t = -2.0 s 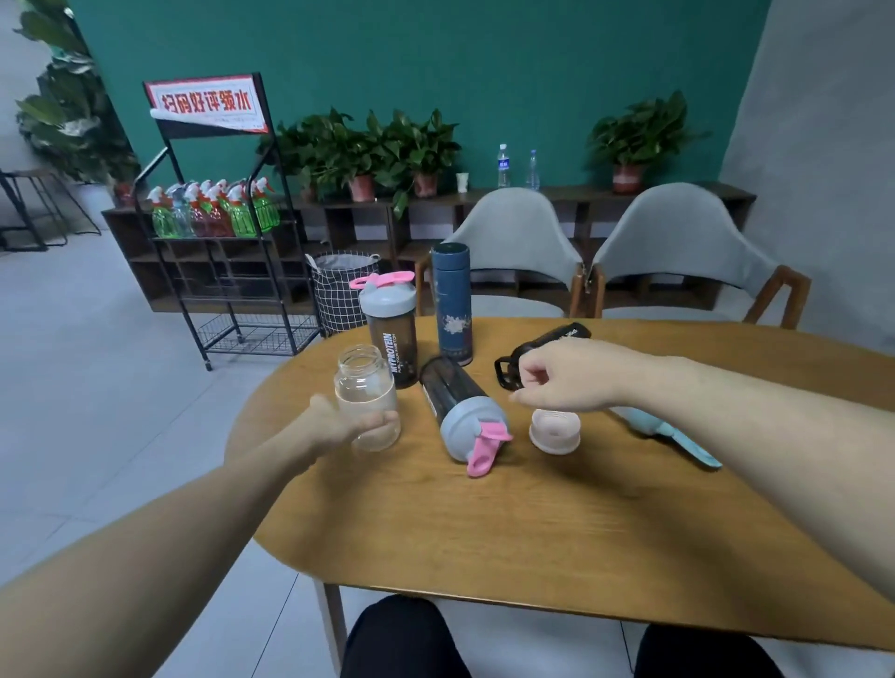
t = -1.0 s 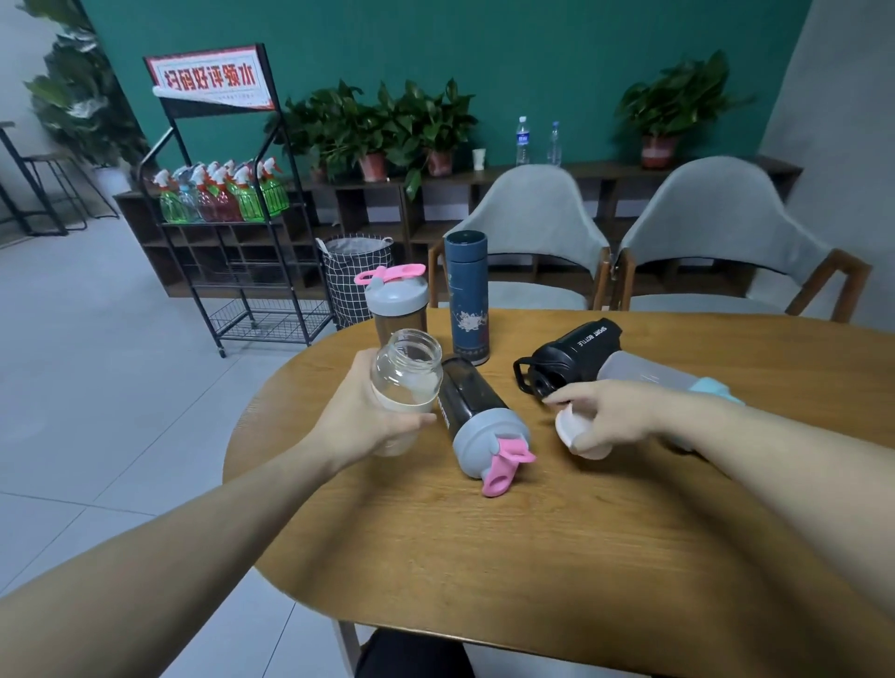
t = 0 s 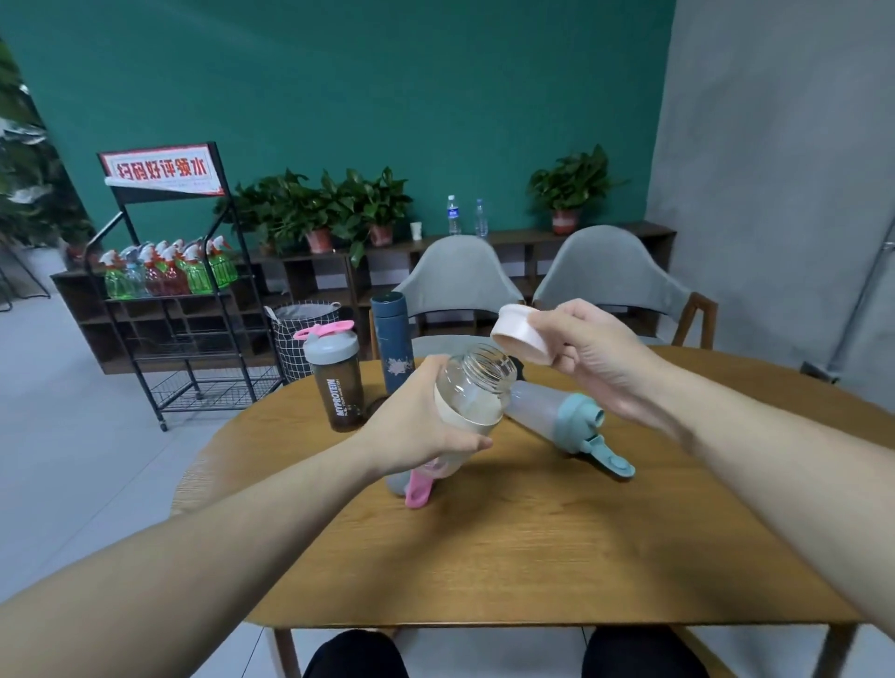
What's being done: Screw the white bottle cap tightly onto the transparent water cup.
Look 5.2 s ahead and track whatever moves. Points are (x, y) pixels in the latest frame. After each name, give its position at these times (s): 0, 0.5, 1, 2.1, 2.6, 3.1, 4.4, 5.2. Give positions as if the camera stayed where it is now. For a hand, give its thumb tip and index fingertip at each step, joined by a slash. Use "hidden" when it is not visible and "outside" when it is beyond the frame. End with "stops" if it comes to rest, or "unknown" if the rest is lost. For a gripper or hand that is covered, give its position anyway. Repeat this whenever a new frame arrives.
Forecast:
white bottle cap: (520, 334) (525, 359) (523, 379) (529, 374) (540, 389) (547, 377) stops
transparent glass cup with white sleeve: (466, 408) (477, 404) (468, 404) (476, 397) (483, 400) (490, 393) (492, 391) (498, 388)
left hand: (489, 444)/(464, 366) (506, 444)/(487, 364) (486, 444)/(476, 359) (491, 436)/(483, 350) (495, 441)/(497, 351) (499, 432)/(500, 344) (498, 428)/(504, 339) (502, 421)/(513, 335)
right hand: (526, 324)/(545, 326) (533, 394)/(504, 319) (514, 385)/(518, 354) (529, 403)/(501, 330) (535, 333)/(535, 350) (542, 383)/(539, 352) (538, 369)/(542, 360) (546, 357)/(545, 374)

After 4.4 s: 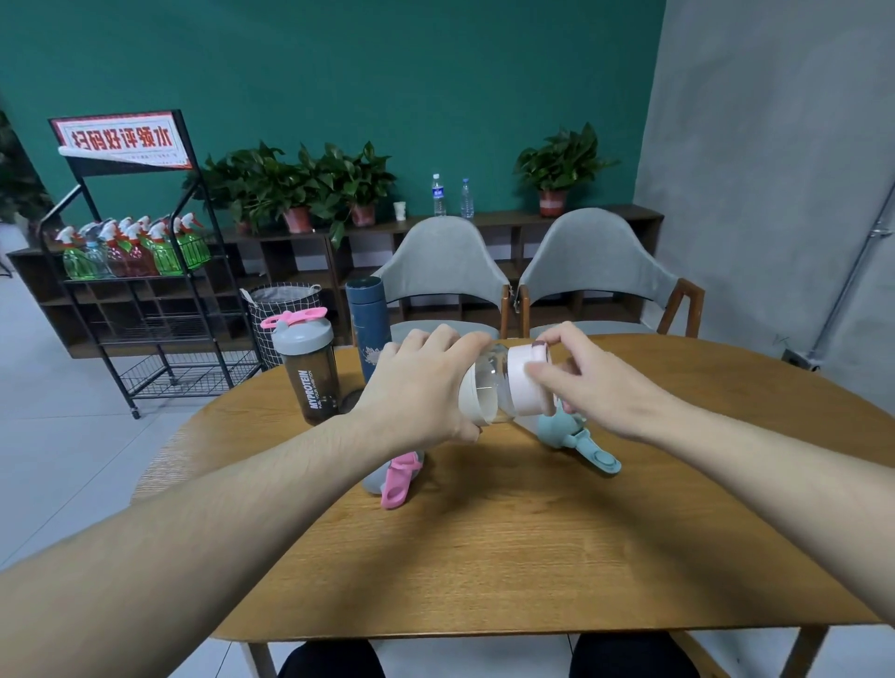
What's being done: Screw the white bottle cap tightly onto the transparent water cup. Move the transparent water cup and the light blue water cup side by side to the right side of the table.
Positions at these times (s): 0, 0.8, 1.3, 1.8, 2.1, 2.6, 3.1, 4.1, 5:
white bottle cap: (530, 380) (534, 378) (532, 383) (550, 374) (570, 353) (645, 321) (706, 336) (806, 323) (796, 305)
transparent glass cup with white sleeve: (473, 387) (479, 383) (478, 388) (493, 386) (520, 381) (595, 381) (662, 389) (752, 377) (778, 352)
frosted shaker with light blue lid: (554, 426) (554, 426) (554, 426) (554, 426) (554, 426) (554, 426) (550, 406) (585, 361) (718, 340)
left hand: (478, 428)/(486, 331) (483, 420)/(496, 326) (482, 426)/(494, 329) (502, 424)/(508, 328) (534, 421)/(520, 328) (648, 395)/(594, 328) (539, 427)/(581, 374) (624, 374)/(607, 314) (759, 304)/(711, 293)
right hand: (522, 366)/(527, 355) (531, 352)/(530, 370) (537, 426)/(520, 351) (540, 380)/(549, 350) (562, 344)/(566, 313) (598, 350)/(600, 327) (662, 359)/(678, 327) (746, 344)/(778, 311) (771, 334)/(792, 304)

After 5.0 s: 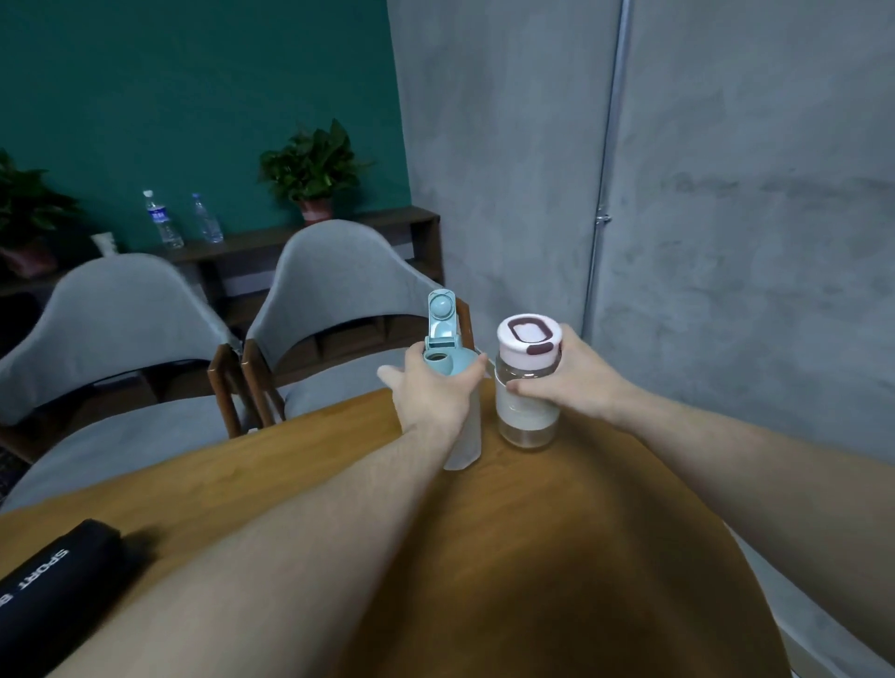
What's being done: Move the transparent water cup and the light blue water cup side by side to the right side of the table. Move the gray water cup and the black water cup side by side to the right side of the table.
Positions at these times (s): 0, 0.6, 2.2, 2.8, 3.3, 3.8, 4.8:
frosted shaker with light blue lid: (454, 407) (460, 406) (445, 386) stops
black sport bottle: (49, 594) (49, 594) (49, 594) (49, 594) (32, 604) (13, 616) (586, 485)
left hand: (485, 352)/(434, 340) (509, 352)/(431, 341) (201, 530)/(196, 497) outside unknown
right hand: (508, 392)/(526, 337) (505, 392)/(520, 335) (283, 556)/(275, 466) outside unknown

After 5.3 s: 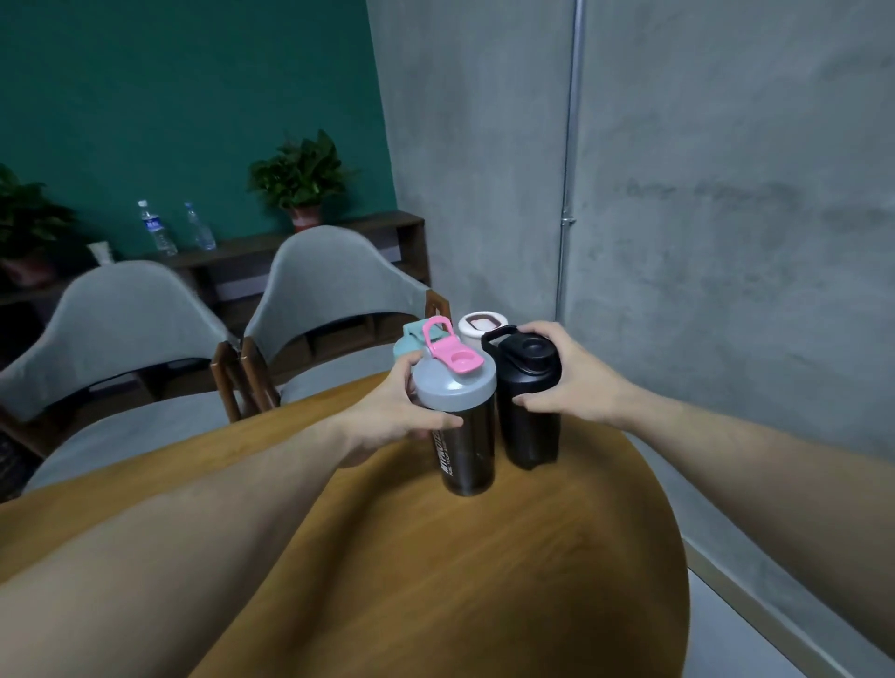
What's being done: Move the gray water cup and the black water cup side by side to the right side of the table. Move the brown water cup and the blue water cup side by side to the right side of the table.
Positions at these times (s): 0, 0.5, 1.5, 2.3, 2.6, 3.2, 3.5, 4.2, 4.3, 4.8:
dark gray shaker with gray and pink lid: (459, 418) (460, 421) (448, 403) stops
black sport bottle: (529, 397) (527, 400) (524, 375) stops
brown shaker with gray and pink lid: outside outside outside outside outside outside (233, 588) (516, 500) (515, 494) (513, 485)
dark blue thermos: outside outside outside outside outside (61, 528) (362, 501) (605, 432) (600, 428) (583, 426)
left hand: (458, 426)/(438, 358) (457, 439)/(419, 352) outside outside outside outside (253, 642)/(212, 500) (550, 527)/(492, 440) (551, 522)/(490, 435) (548, 502)/(488, 433)
right hand: (516, 407)/(515, 333) (518, 405)/(527, 314) outside outside outside outside/(58, 444) (299, 540)/(358, 412) (578, 444)/(609, 373) (572, 439)/(604, 372) (561, 445)/(584, 375)

